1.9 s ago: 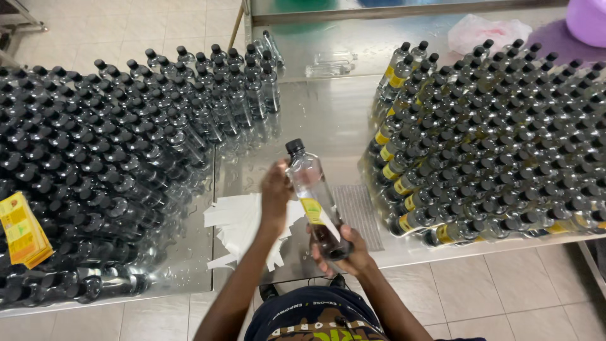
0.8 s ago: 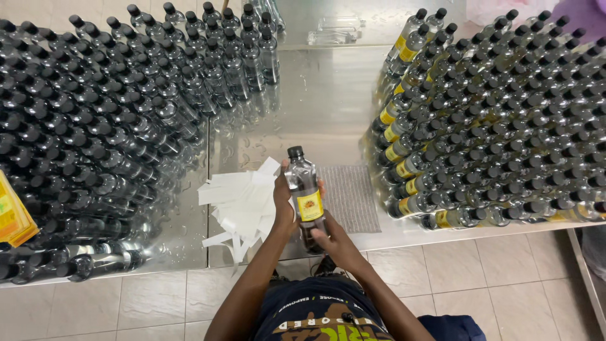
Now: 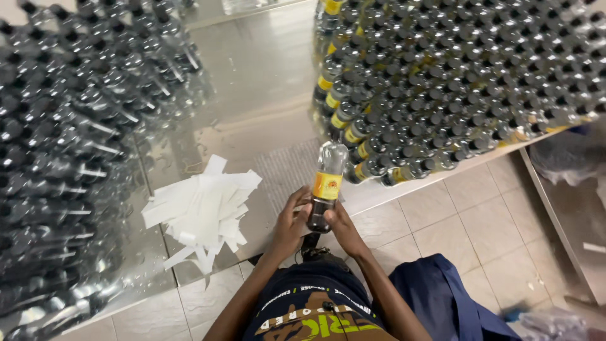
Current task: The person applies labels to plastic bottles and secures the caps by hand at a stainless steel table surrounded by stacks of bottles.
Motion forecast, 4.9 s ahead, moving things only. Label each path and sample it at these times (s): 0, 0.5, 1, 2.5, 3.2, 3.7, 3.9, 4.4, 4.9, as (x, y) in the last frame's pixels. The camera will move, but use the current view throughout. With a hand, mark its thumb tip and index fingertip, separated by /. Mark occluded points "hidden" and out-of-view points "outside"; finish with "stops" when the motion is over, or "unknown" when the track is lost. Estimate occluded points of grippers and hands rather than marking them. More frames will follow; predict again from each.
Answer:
clear plastic bottle with black cap: (328, 184) (368, 205) (384, 182) (377, 157) (353, 149) (337, 133) (329, 122) (321, 101) (325, 95)
bunch of yellow-labelled bottles: (355, 131) (355, 131) (355, 131) (342, 130) (328, 115) (313, 95) (308, 87) (303, 71) (302, 69)
left hand: (308, 205)/(307, 186) (265, 222)/(264, 211) (273, 223)/(275, 209) (357, 168)/(312, 134) (334, 144)/(290, 117) (319, 129)/(272, 89) (310, 120)/(265, 85) (305, 103)/(262, 65) (302, 105)/(264, 63)
right hand: (323, 204)/(326, 185) (356, 208)/(369, 200) (361, 185)/(386, 183) (339, 173)/(393, 158) (325, 156)/(362, 138) (321, 144)/(349, 118) (313, 134)/(343, 110) (303, 111)/(337, 90) (307, 114)/(333, 82)

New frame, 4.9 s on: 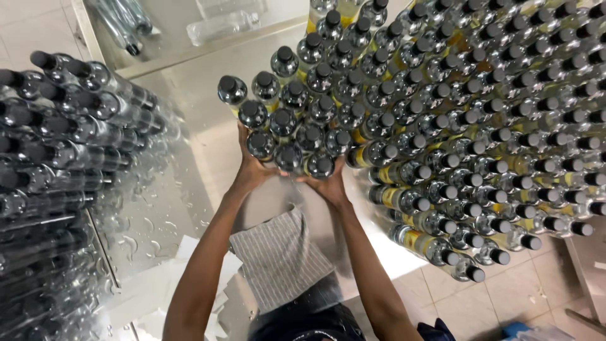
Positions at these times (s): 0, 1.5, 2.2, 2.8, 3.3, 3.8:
clear plastic bottle with black cap: (318, 166) (283, 133) (279, 127) stops
bunch of yellow-labelled bottles: (292, 120) (275, 81) (281, 75) stops
left hand: (290, 174)/(243, 122) (255, 129)/(214, 92) (291, 280)/(281, 256) outside outside outside
right hand: (296, 183)/(329, 145) (261, 144)/(325, 120) (337, 238)/(338, 213) (324, 209)/(319, 206) outside outside

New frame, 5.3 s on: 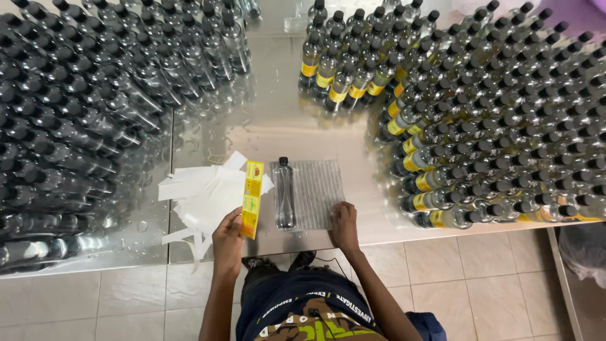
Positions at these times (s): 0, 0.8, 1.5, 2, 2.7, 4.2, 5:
yellow label: (252, 199) (262, 191) (266, 199) (255, 197) (217, 197) (300, 188) (288, 208)
left hand: (239, 217)/(242, 208) (246, 207)/(250, 198) (245, 211)/(251, 204) (234, 207)/(242, 201) (77, 212)/(78, 211) (292, 193)/(294, 200) (276, 201)/(280, 200)
right hand: (333, 214)/(334, 211) (332, 214)/(330, 209) (331, 185)/(335, 177) (266, 185)/(264, 178) (217, 188)/(223, 184) (298, 205)/(309, 186) (277, 214)/(281, 194)

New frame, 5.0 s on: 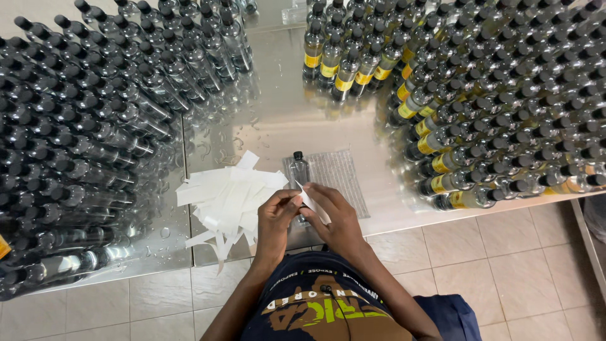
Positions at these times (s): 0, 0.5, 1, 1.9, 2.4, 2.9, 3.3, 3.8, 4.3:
yellow label: (312, 202) (300, 200) (295, 198) (317, 198) (315, 201) (314, 197) (317, 203) stops
left hand: (298, 196)/(301, 195) (284, 201)/(289, 202) (254, 204)/(241, 197) (309, 194)/(315, 194) (304, 193)/(309, 194) (301, 199)/(305, 202) (306, 199)/(309, 200) (305, 198)/(310, 200) (309, 202)/(314, 203)
right hand: (301, 209)/(303, 189) (305, 204)/(306, 185) (325, 206)/(330, 183) (312, 204)/(317, 187) (308, 204)/(307, 193) (315, 199)/(316, 185) (309, 205)/(310, 194) (311, 200)/(309, 196) (316, 202)/(315, 199)

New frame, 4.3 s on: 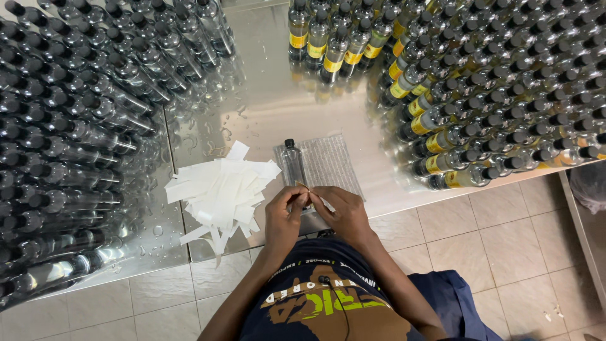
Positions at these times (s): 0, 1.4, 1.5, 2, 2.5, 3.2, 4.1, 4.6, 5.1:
yellow label: (310, 193) (308, 190) (308, 189) (319, 193) (316, 190) (316, 188) (333, 176) (319, 182) (320, 189)
white label backing strip: hidden hidden hidden hidden (312, 194) (295, 194) (232, 196) hidden hidden
left hand: (304, 193)/(309, 193) (291, 188)/(294, 190) (290, 186)/(293, 188) (306, 190)/(306, 184) (318, 196)/(316, 177) (285, 183)/(296, 185) (244, 190)/(232, 177) (316, 180)/(313, 168) (318, 194)/(315, 176)
right hand: (311, 193)/(309, 190) (310, 199)/(310, 205) (304, 207)/(306, 213) (328, 191)/(325, 186) (327, 188)/(319, 184) (322, 189)/(314, 186) (350, 174)/(344, 166) (334, 166)/(323, 154) (321, 180)/(326, 174)

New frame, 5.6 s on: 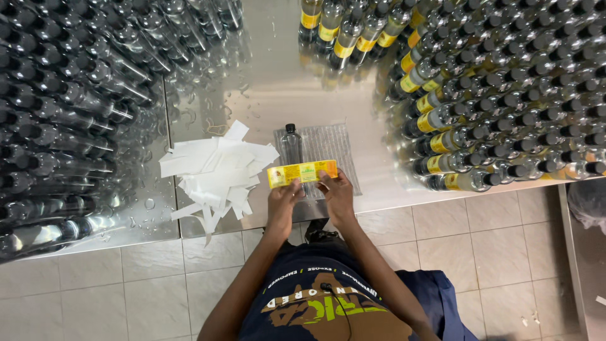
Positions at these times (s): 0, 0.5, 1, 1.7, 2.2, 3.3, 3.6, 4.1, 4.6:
clear plastic bottle with black cap: (294, 159) (294, 159) (294, 159) (294, 159) (294, 159) (287, 137) (299, 111) (299, 117) (288, 144)
yellow label: (302, 173) (299, 170) (297, 167) (297, 167) (295, 167) (288, 143) (297, 122) (301, 126) (300, 148)
left hand: (299, 177)/(296, 180) (292, 169)/(285, 170) (290, 166)/(283, 170) (290, 166)/(282, 170) (292, 166)/(278, 167) (264, 151)/(264, 147) (280, 162)/(220, 151) (265, 120)/(209, 78) (215, 97)/(246, 64)
right hand: (320, 170)/(323, 170) (309, 166)/(316, 167) (306, 160)/(313, 162) (307, 160)/(313, 162) (305, 162)/(313, 163) (282, 172)/(303, 152) (291, 164)/(309, 134) (296, 169)/(314, 142) (322, 187)/(294, 167)

